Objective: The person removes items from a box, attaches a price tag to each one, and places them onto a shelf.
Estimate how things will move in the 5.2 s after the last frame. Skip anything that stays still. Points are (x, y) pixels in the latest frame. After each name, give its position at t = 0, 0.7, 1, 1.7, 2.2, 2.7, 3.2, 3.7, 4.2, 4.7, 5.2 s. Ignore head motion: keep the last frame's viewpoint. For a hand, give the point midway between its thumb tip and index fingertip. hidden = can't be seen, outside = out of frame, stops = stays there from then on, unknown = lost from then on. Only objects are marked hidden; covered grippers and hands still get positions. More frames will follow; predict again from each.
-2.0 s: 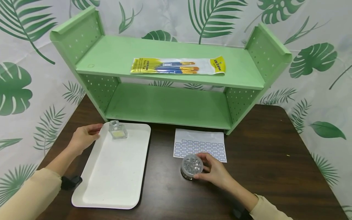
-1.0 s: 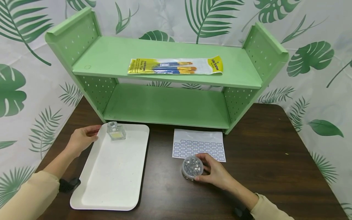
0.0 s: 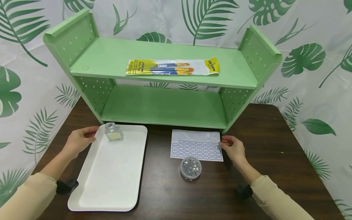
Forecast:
small blue-bordered price sticker: (181, 141) (181, 141) (181, 141) (181, 141) (181, 141) (181, 143) (182, 141) (179, 139) (178, 137) stops
left hand: (99, 134) (98, 133) (94, 125) (163, 134) (172, 136) (174, 136) (175, 137) (172, 136) (176, 134) (178, 136) (178, 136)

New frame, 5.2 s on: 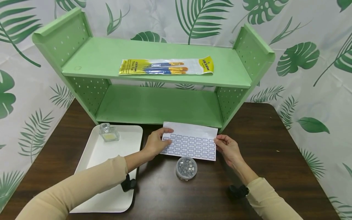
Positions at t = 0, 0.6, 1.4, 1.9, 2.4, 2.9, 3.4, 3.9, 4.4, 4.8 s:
small blue-bordered price sticker: (173, 136) (174, 137) (174, 138) (174, 138) (173, 139) (168, 136) (169, 138) (182, 145) (188, 156) (189, 160)
left hand: (174, 136) (174, 138) (174, 137) (174, 139) (173, 138) (168, 135) (169, 137) (183, 144) (188, 155) (188, 161)
right hand: (217, 139) (217, 139) (216, 139) (216, 140) (216, 140) (218, 140) (219, 139) (202, 142) (194, 155) (194, 163)

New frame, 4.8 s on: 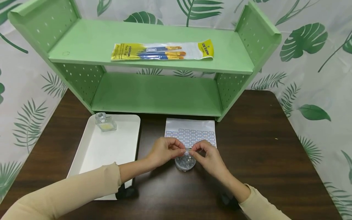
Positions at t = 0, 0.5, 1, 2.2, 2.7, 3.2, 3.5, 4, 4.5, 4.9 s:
small blue-bordered price sticker: (188, 151) (184, 169) (183, 170) (183, 167) stops
left hand: (186, 152) (182, 169) (181, 171) (180, 168) (180, 167) (179, 167) (179, 166) (181, 154) stops
right hand: (192, 153) (189, 169) (188, 172) (188, 167) (190, 166) (189, 160) (189, 158) (190, 157) (191, 158) (200, 147)

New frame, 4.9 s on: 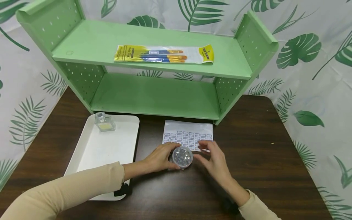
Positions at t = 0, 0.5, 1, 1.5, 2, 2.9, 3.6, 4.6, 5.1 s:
round clear plastic jar of metal pins: (182, 158) (182, 159) (181, 159) (182, 157) (178, 145) (147, 115) (95, 58) (90, 45) (89, 45)
small blue-bordered price sticker: (182, 169) (183, 170) (183, 170) (183, 167) (180, 153) (149, 120) (96, 59) (94, 45) (92, 46)
left hand: (182, 156) (182, 158) (182, 160) (182, 158) (177, 144) (145, 112) (87, 54) (80, 35) (78, 34)
right hand: (199, 149) (241, 102) (238, 93) stops

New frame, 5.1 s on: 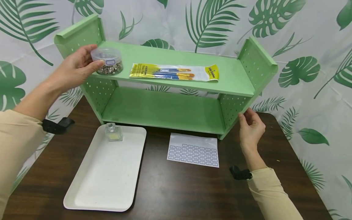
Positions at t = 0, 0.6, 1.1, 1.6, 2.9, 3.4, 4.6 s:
left hand: (101, 53) (102, 55) (101, 54) (99, 54) (95, 123) (99, 129) (97, 135)
right hand: (243, 109) (243, 109) (243, 109) (243, 110) (244, 110) (249, 113) (141, 125)

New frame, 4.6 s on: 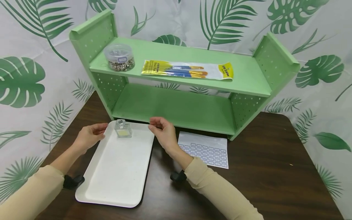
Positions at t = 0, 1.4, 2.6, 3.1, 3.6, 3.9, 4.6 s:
small square glass perfume bottle: (123, 130) (123, 129) (141, 129) (180, 144) (192, 161) (194, 164) (195, 167)
right hand: (151, 123) (123, 123) (147, 121) (188, 137) (200, 155) (201, 159) (201, 163)

